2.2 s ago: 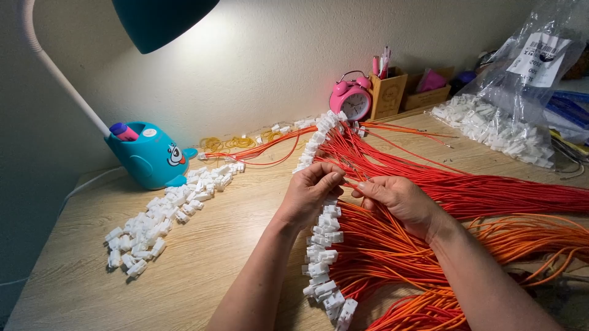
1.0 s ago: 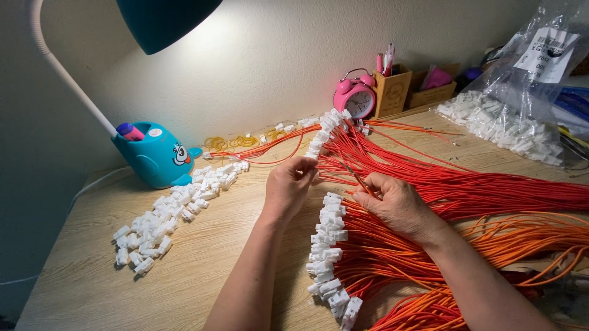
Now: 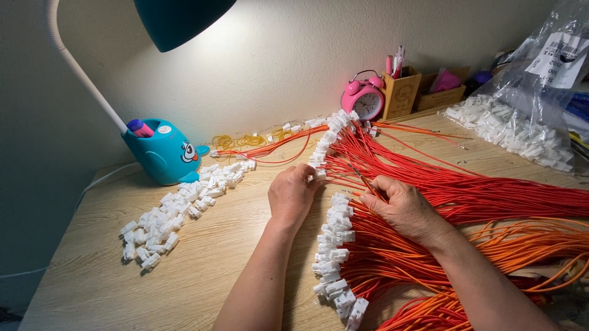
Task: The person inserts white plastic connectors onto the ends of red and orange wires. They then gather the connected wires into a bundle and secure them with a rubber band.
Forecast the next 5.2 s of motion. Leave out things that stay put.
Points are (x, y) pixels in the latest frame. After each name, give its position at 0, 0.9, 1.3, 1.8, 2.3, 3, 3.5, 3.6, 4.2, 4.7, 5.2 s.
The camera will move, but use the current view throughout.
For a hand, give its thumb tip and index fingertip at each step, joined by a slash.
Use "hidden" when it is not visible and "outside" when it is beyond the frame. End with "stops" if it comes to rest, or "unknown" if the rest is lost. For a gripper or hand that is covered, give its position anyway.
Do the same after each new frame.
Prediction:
white connector with red wire: (318, 174) (339, 180) (346, 181) (344, 182) (344, 182) (342, 182) (343, 183) (344, 184) (348, 187) stops
left hand: (321, 184)/(312, 175) (338, 180)/(340, 168) (346, 181)/(345, 169) (342, 180)/(345, 169) (341, 180)/(344, 169) (339, 181)/(344, 171) (341, 183)/(346, 173) (340, 182)/(345, 173) (344, 184)/(350, 176) (345, 187)/(350, 178) (346, 189)/(348, 176)

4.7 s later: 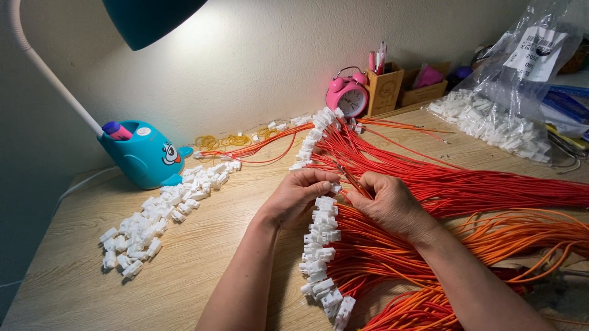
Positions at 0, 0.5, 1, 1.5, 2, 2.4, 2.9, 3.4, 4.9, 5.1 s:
white connector with red wire: hidden hidden hidden hidden hidden (306, 175) (308, 171) (305, 165) (327, 180) (327, 179)
left hand: (332, 185)/(336, 176) (333, 187)/(335, 173) (343, 192)/(344, 180) (341, 174)/(345, 176) (344, 175)/(344, 179) (302, 161)/(303, 160) (310, 180)/(306, 177) (308, 172)/(304, 167) (323, 175)/(329, 172) (322, 175)/(328, 172)
right hand: (351, 191)/(358, 198) (350, 190)/(355, 198) (351, 191)/(357, 199) (343, 190)/(348, 195) (352, 186)/(355, 189) (347, 188)/(347, 193) stops

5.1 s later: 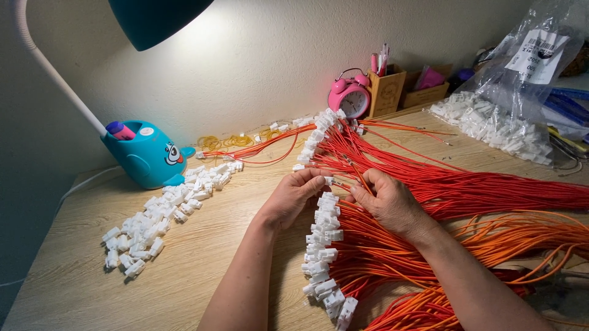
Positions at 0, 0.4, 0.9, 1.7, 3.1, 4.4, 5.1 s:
white connector with red wire: (329, 180) (329, 181) (331, 184) (333, 181) (338, 184) (335, 193) hidden
left hand: (324, 176)/(330, 174) (328, 176)/(333, 174) (333, 180)/(333, 177) (331, 176)/(338, 173) (339, 180)/(342, 173) (331, 191)/(338, 183) (354, 187)/(350, 187)

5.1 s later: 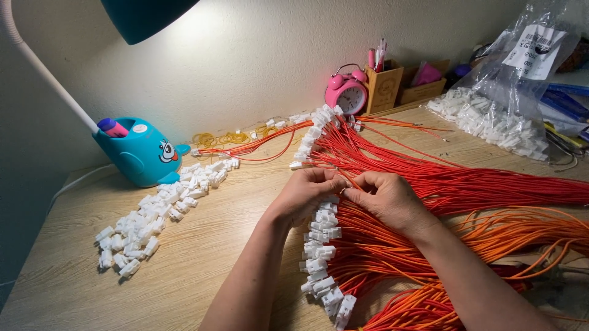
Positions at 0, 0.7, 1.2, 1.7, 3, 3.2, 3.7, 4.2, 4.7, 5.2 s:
small bunch of orange wires: (355, 185) (362, 181) (360, 182) (359, 181) (357, 178) (357, 178) (357, 180) (365, 175) (370, 168) (366, 171)
white connector with red wire: hidden hidden hidden hidden hidden hidden hidden (329, 179) (320, 169) (325, 175)
left hand: (351, 184)/(347, 184) (310, 159)/(308, 158) (305, 177)/(302, 171) (308, 178)/(303, 166) (337, 152)/(340, 153) (337, 157)/(339, 158) (338, 154)/(345, 152) (341, 181)/(343, 175) (319, 171)/(323, 157) (322, 174)/(326, 167)
right hand: (345, 193)/(345, 192) (355, 188)/(359, 196) (350, 192)/(354, 199) (349, 188)/(353, 198) (349, 190)/(357, 198) (350, 189)/(357, 199) (349, 191)/(356, 200) (355, 182)/(357, 185) (362, 179)/(364, 191) (359, 179)/(365, 182)

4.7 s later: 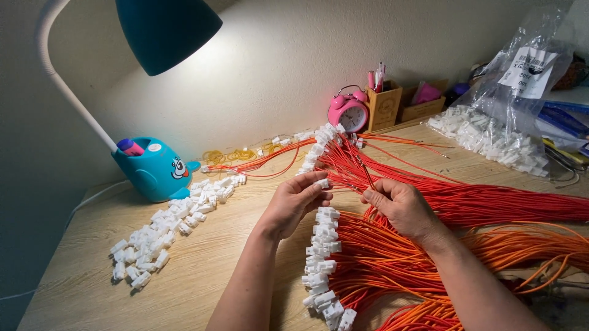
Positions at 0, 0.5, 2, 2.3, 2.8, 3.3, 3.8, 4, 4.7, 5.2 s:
small bunch of orange wires: (371, 183) (367, 186) (363, 193) (361, 195) (362, 188) (350, 194) (349, 193) (354, 186) (352, 192) (353, 193)
white connector with red wire: (323, 184) (328, 189) (340, 197) (345, 204) (340, 210) stops
white connector with red wire: hidden hidden hidden hidden hidden hidden (309, 189) (318, 189) (327, 183) (331, 187)
left hand: (322, 186)/(326, 172) (325, 189)/(329, 181) (340, 192)/(344, 185) (345, 199)/(347, 192) (334, 201)/(340, 200) (310, 178)/(309, 177) (311, 195)/(318, 189) (320, 190)/(328, 181) (331, 186)/(333, 175) (329, 181)/(334, 186)
right hand: (363, 193)/(366, 205) (360, 194)/(366, 197) (359, 204)/(359, 208) (357, 204)/(360, 212) (355, 193)/(358, 200) (348, 199)/(344, 202) (352, 196)/(350, 195) (358, 189)/(359, 187) (357, 193)/(355, 194) (358, 198)/(360, 197)

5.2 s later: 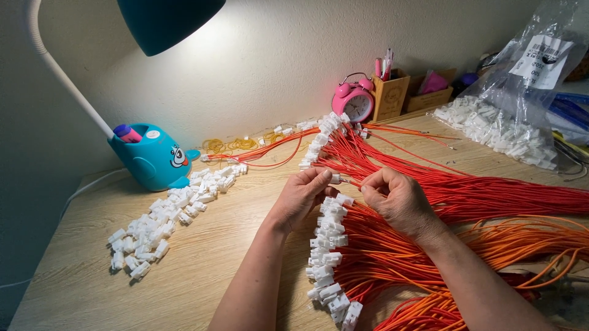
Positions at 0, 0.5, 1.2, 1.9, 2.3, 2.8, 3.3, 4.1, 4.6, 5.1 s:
bundle of red and orange wires with white connectors: (394, 254) (394, 254) (394, 254) (394, 254) (394, 254) (394, 254) (394, 262) (404, 289) stops
bundle of red wires with white connectors: (422, 182) (422, 182) (422, 182) (422, 182) (422, 182) (422, 182) (422, 182) (422, 182) (418, 191) (418, 196)
white connector with red wire: (334, 178) (334, 181) (341, 190) (339, 187) (338, 187) hidden hidden hidden hidden hidden
left hand: (332, 173)/(337, 177) (331, 171)/(336, 174) (348, 178)/(349, 184) (337, 175)/(344, 177) (332, 175)/(339, 177) (323, 167)/(328, 175) (337, 176)/(345, 174) (351, 179)/(353, 179) (295, 179)/(297, 161) (295, 180)/(298, 159)
right hand: (361, 190)/(364, 189) (363, 192)/(362, 192) (361, 197)/(362, 199) (358, 190)/(355, 192) (359, 190)/(355, 193) (352, 193)/(350, 208) (342, 204)/(349, 221) (359, 236)/(347, 232) (335, 178)/(338, 169) (338, 165)/(339, 158)

